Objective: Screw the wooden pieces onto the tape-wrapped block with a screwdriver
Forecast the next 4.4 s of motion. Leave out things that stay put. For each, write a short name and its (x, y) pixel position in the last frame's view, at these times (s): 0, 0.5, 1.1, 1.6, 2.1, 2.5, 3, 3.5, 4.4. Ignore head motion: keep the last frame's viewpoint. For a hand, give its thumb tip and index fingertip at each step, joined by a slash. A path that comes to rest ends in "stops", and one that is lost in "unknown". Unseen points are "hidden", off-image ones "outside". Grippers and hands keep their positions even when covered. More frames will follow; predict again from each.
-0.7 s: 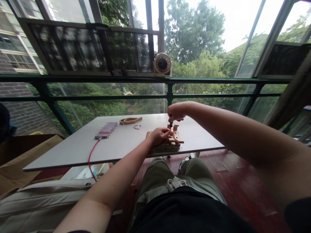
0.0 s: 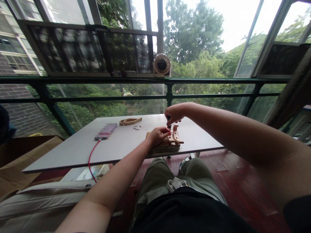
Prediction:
right hand: (168, 126)/(172, 123) (170, 124)/(175, 124) (167, 124)/(177, 123) (167, 123)/(177, 123) (172, 123)/(175, 123) (170, 121)/(178, 123) (168, 121)/(178, 123) (176, 120)/(171, 121) (170, 122)/(178, 121)

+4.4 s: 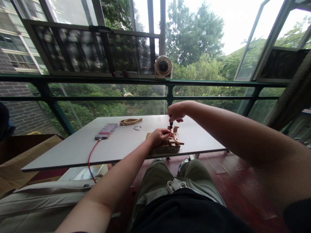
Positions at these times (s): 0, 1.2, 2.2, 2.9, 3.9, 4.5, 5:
right hand: (170, 123)/(178, 123) (167, 123)/(177, 123) (165, 122)/(174, 121) (167, 124)/(175, 122) (175, 121)/(171, 122) (168, 122)/(177, 122) (166, 122)/(177, 121)

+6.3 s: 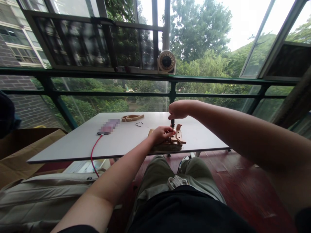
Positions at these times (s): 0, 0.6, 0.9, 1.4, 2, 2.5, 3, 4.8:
right hand: (169, 120)/(178, 118) (170, 118)/(182, 119) (179, 120)/(173, 119) (169, 121)/(180, 120) (166, 121)/(179, 121) (176, 118)/(172, 119) (171, 121)/(178, 121) unknown

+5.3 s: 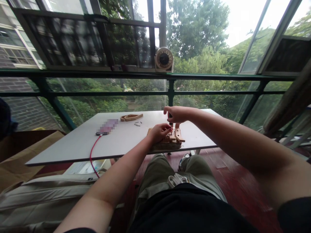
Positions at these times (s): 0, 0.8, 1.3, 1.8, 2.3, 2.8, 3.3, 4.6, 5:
right hand: (169, 120)/(166, 115) (170, 119)/(166, 114) (170, 119)/(169, 110) (173, 117)/(169, 113) (171, 117)/(170, 114) (169, 118)/(169, 116) (173, 117)/(172, 114) (171, 118)/(166, 113) (170, 119)/(169, 115)

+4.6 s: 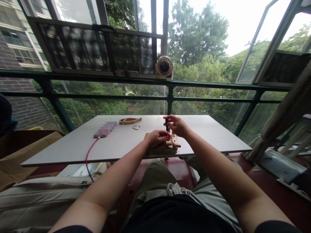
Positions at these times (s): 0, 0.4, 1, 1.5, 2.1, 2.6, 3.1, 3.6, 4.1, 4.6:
right hand: (167, 124)/(163, 119) (166, 125)/(166, 121) (167, 124)/(169, 120) (169, 125)/(164, 119) (166, 125)/(167, 123) (165, 125)/(169, 124) (168, 125)/(164, 121) (165, 125)/(165, 124) (164, 126)/(164, 123) (169, 127)/(163, 120)

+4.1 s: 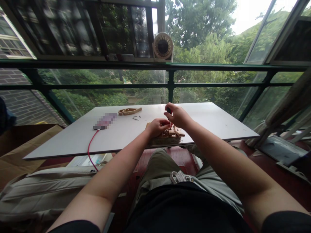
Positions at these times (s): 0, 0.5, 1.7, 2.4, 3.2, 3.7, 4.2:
left hand: (171, 126)/(172, 126) (171, 126)/(172, 126) (170, 126)/(172, 126) (171, 126)/(171, 126) (172, 129)/(174, 125) (173, 134)/(176, 127) (168, 121)/(172, 124)
right hand: (166, 114)/(165, 111) (171, 115)/(164, 107) (166, 115)/(166, 109) (167, 115)/(171, 115) (166, 115)/(167, 115) stops

